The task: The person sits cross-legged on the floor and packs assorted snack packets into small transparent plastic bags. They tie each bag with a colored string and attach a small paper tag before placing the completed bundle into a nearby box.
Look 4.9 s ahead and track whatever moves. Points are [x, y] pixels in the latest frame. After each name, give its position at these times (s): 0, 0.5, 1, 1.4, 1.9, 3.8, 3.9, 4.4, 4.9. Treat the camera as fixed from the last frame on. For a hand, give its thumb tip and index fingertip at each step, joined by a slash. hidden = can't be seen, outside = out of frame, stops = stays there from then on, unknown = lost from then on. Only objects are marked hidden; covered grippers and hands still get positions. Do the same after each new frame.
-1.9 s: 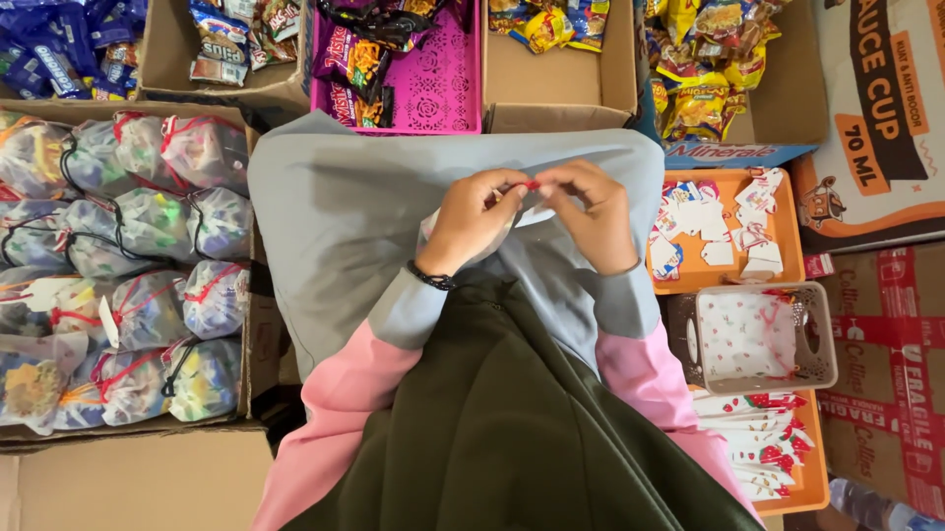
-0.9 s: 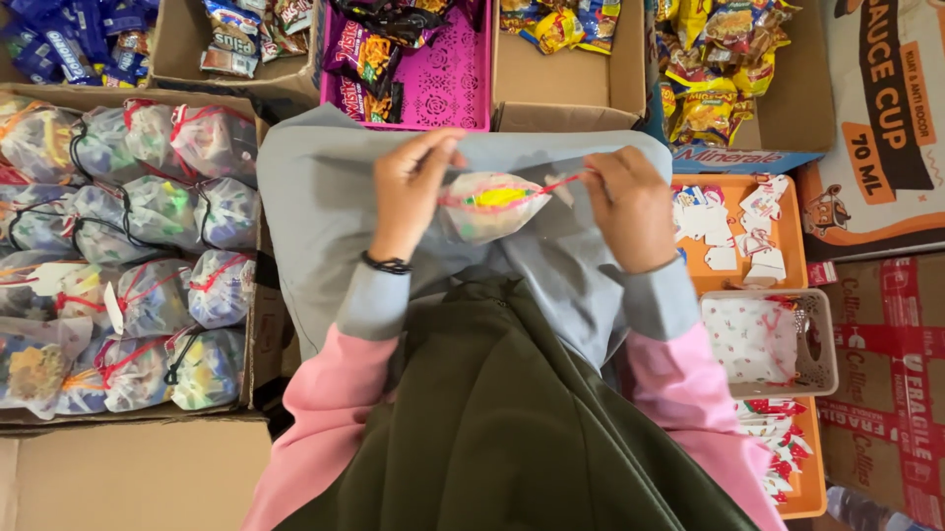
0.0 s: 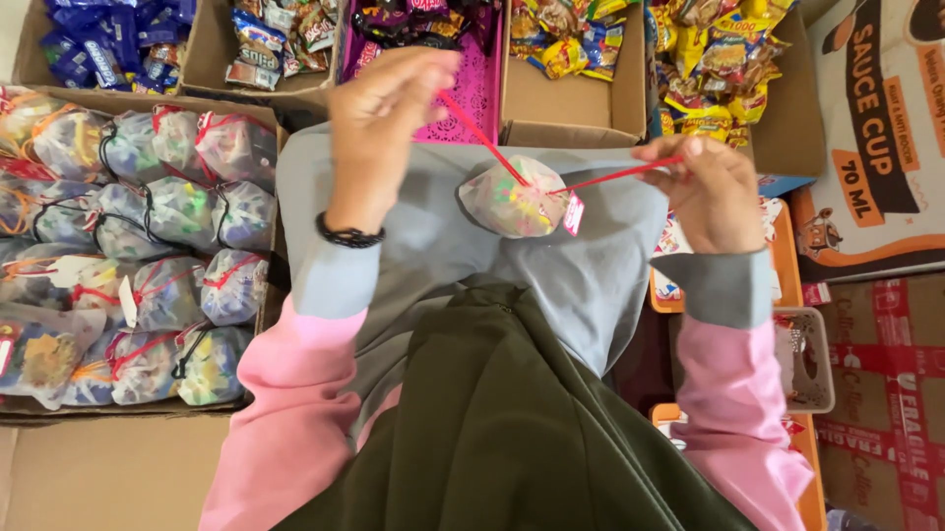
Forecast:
filled snack bag with red drawstring: [515, 199] [524, 237] [536, 234] [491, 255] [493, 238] outside outside outside outside
left hand: [436, 75]/[451, 61] [634, 50]/[656, 31] [578, 175]/[579, 176] [558, 174]/[564, 179] [532, 172]/[537, 134] outside outside [44, 189]/outside [378, 193]/[373, 180]
right hand: [690, 144]/[683, 180] [596, 121]/[596, 82] [600, 133]/[598, 110] [581, 159]/[568, 152] [576, 150]/[565, 161] [617, 184]/[627, 168] [600, 178]/[610, 160] [596, 182]/[606, 162] [611, 206]/[622, 189]

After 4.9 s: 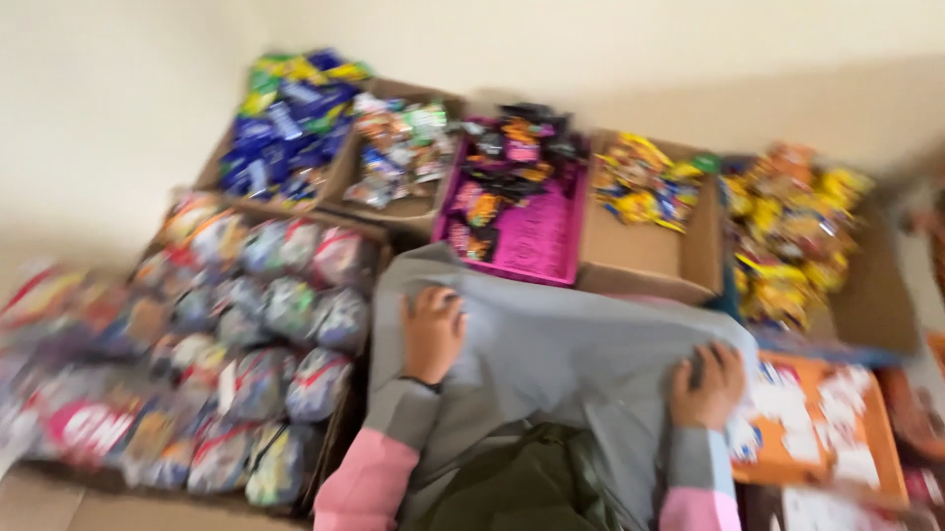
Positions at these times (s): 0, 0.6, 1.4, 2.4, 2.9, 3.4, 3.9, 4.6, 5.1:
green-patterned bag with black drawstring: hidden hidden hidden outside outside outside [903, 405] [681, 268] [597, 232]
left hand: [464, 317]/[462, 305] [443, 302]/[448, 298] [436, 299]/[434, 296] [442, 300]/[442, 298] [453, 304]/[457, 299] [446, 299]/[447, 296] [641, 342]/[653, 341] [644, 285]/[643, 278] [561, 236]/[575, 218]
right hand: [689, 362]/[701, 348] [815, 506]/[828, 498] outside outside outside outside [903, 454]/[902, 448] [673, 303]/[671, 308] [625, 262]/[630, 269]

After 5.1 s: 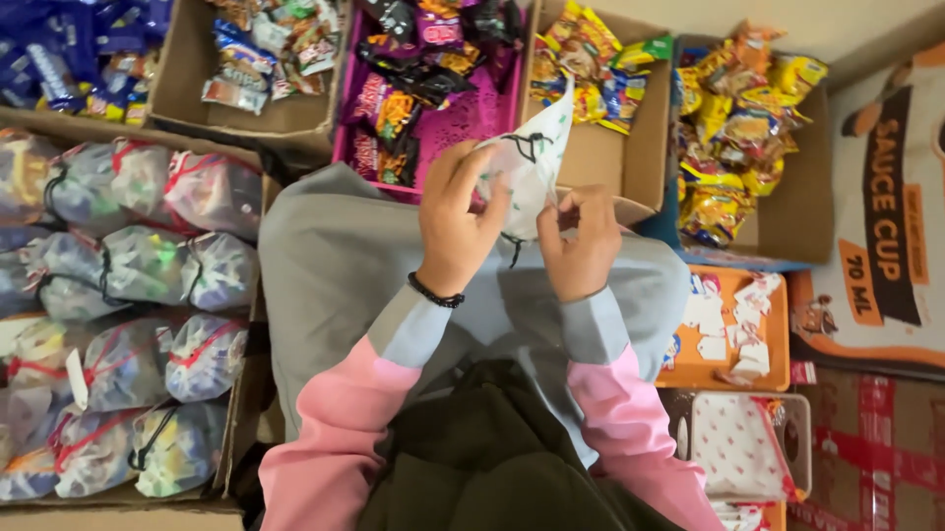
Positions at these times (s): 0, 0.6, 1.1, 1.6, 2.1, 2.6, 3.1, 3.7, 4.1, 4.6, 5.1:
green-patterned bag with black drawstring: [527, 170] [287, 110] [286, 111] [388, 120] [480, 122] [451, 108] [488, 133] [495, 187] [481, 171] [471, 134] [478, 131]
purple Twistko snack packet: [384, 109] [384, 109] [390, 115] [507, 107] [525, 185] [521, 180] [524, 187] [507, 201] [497, 154] [498, 95] [495, 84]
small yellow and blue snack packet: [585, 102] [585, 102] [585, 102] [585, 102] [585, 102] [585, 102] [585, 102] [585, 102] [585, 102] [576, 105] [568, 122]
left hand: [483, 173]/[500, 152] [238, 150]/[240, 79] [260, 145]/[254, 77] [372, 148]/[369, 79] [464, 170]/[493, 102] [485, 194]/[521, 150] [503, 205]/[530, 169] [481, 214]/[512, 172] [441, 170]/[481, 126] [436, 138]/[461, 88] [445, 135]/[464, 91]
right hand: [560, 198]/[566, 209] [436, 138]/[439, 147] [402, 134]/[419, 132] [537, 141]/[562, 112] [537, 208]/[558, 194] [523, 181]/[532, 170] [505, 202]/[540, 194] [492, 215]/[508, 220] [584, 172]/[584, 168] [571, 124]/[590, 106] [555, 137]/[596, 107]

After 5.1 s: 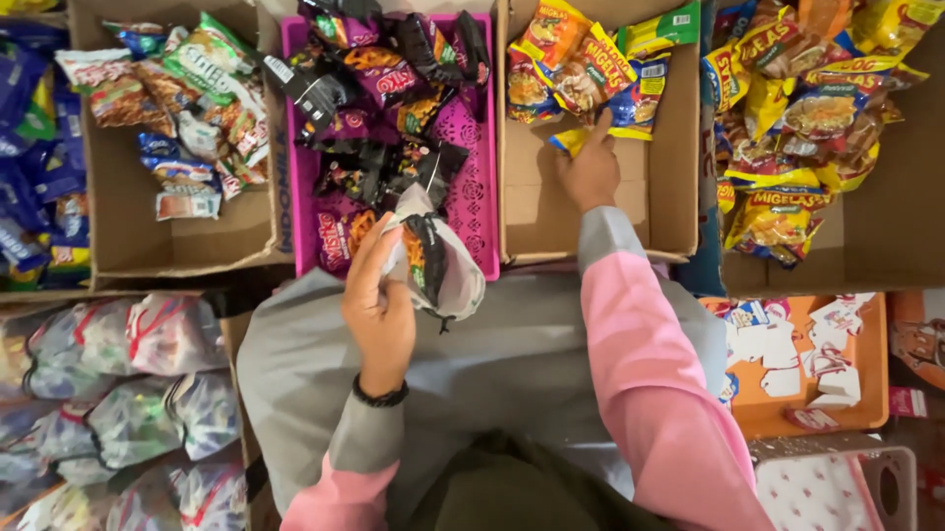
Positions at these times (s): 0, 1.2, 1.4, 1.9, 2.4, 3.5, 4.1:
green-patterned bag with black drawstring: [433, 258] [453, 408] [442, 359] [445, 376] [443, 399] [447, 334] [391, 222]
purple Twistko snack packet: [421, 254] [417, 336] [416, 349] [406, 372] hidden hidden [410, 225]
small yellow and blue snack packet: [573, 140] [558, 399] [502, 361] [476, 379] [412, 401] [399, 342] [375, 232]
left hand: [391, 278]/[399, 231] [507, 450]/[543, 434] [523, 447]/[554, 429] [435, 415]/[334, 320] [441, 447]/[346, 337] [435, 352]/[363, 296] [316, 251]/[277, 225]
right hand: [560, 157]/[606, 112] [535, 390]/[542, 398] [537, 363]/[531, 365] [495, 368]/[498, 360] [451, 422]/[458, 375] [502, 363]/[510, 333] [448, 244]/[415, 225]

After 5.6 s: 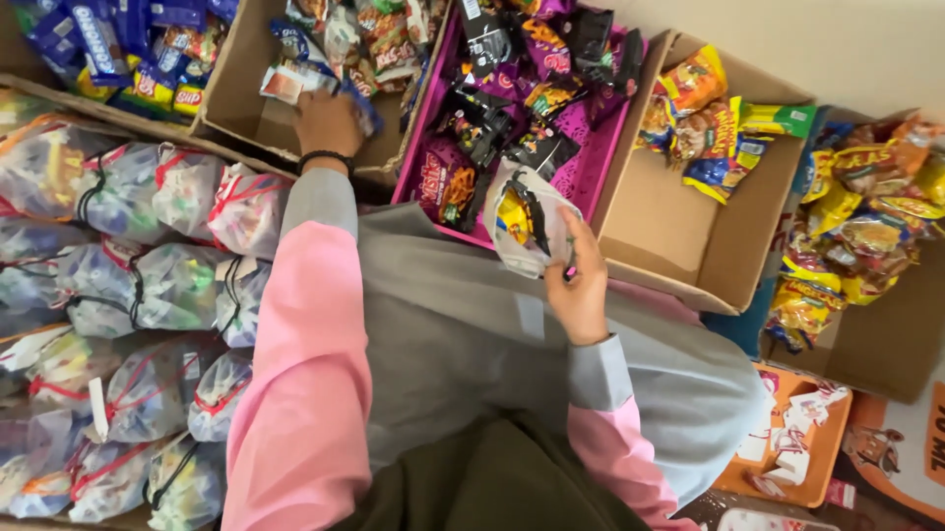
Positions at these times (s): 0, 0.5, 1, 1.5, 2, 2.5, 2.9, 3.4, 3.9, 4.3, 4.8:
green-patterned bag with black drawstring: [527, 218] [540, 217] [519, 268] [524, 289] [513, 305] [517, 284] [576, 241] [537, 201] [504, 223] [534, 296] [556, 383]
blue and white snack packet: [354, 100] [548, 278] [532, 333] [513, 338] [494, 356] [454, 362] [529, 261] [489, 195] [451, 234] hidden hidden
blue Goriorio cookie packet: hidden hidden hidden hidden hidden hidden [35, 53] [115, 53] [157, 41] [421, 423] [539, 467]
left hand: [352, 121]/[348, 113] [503, 267]/[533, 264] [514, 290]/[518, 260] [512, 317]/[502, 295] [496, 340]/[512, 317] [491, 355]/[488, 316] [218, 69]/[203, 61] [191, 59]/[127, 33] [216, 92]/[207, 82] [441, 363]/[443, 335] [501, 390]/[522, 391]
right hand: [565, 265]/[565, 210] [546, 269]/[575, 216] [501, 316]/[539, 263] [530, 327]/[546, 277] [541, 310]/[550, 281] [556, 289]/[556, 260] [622, 245]/[634, 217] [580, 196]/[589, 176] [555, 223]/[560, 201] [582, 320]/[579, 281] [595, 412]/[596, 379]

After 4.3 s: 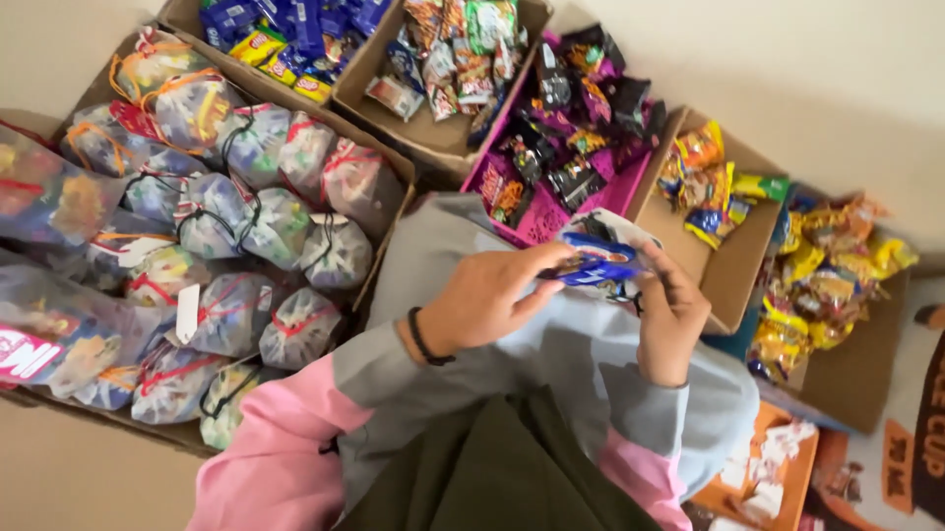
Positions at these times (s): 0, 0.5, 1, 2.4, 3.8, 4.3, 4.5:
green-patterned bag with black drawstring: [608, 258] [622, 327] [642, 417] [622, 400] [645, 393] [658, 421] [679, 423]
blue Goriorio cookie packet: [594, 265] [633, 357] [705, 438] [653, 449] [686, 427] [728, 468] [762, 476]
left hand: [554, 280]/[567, 250] [579, 326]/[599, 326] [627, 389]/[651, 376] [617, 405]/[661, 382] [624, 340]/[629, 331] [659, 353]/[674, 350] [644, 315]/[655, 312]
right hand: [646, 278]/[648, 245] [652, 353]/[655, 325] [691, 409]/[698, 399] [621, 458]/[620, 446] [698, 464]/[692, 443] [767, 490]/[752, 466] [804, 513]/[786, 500]

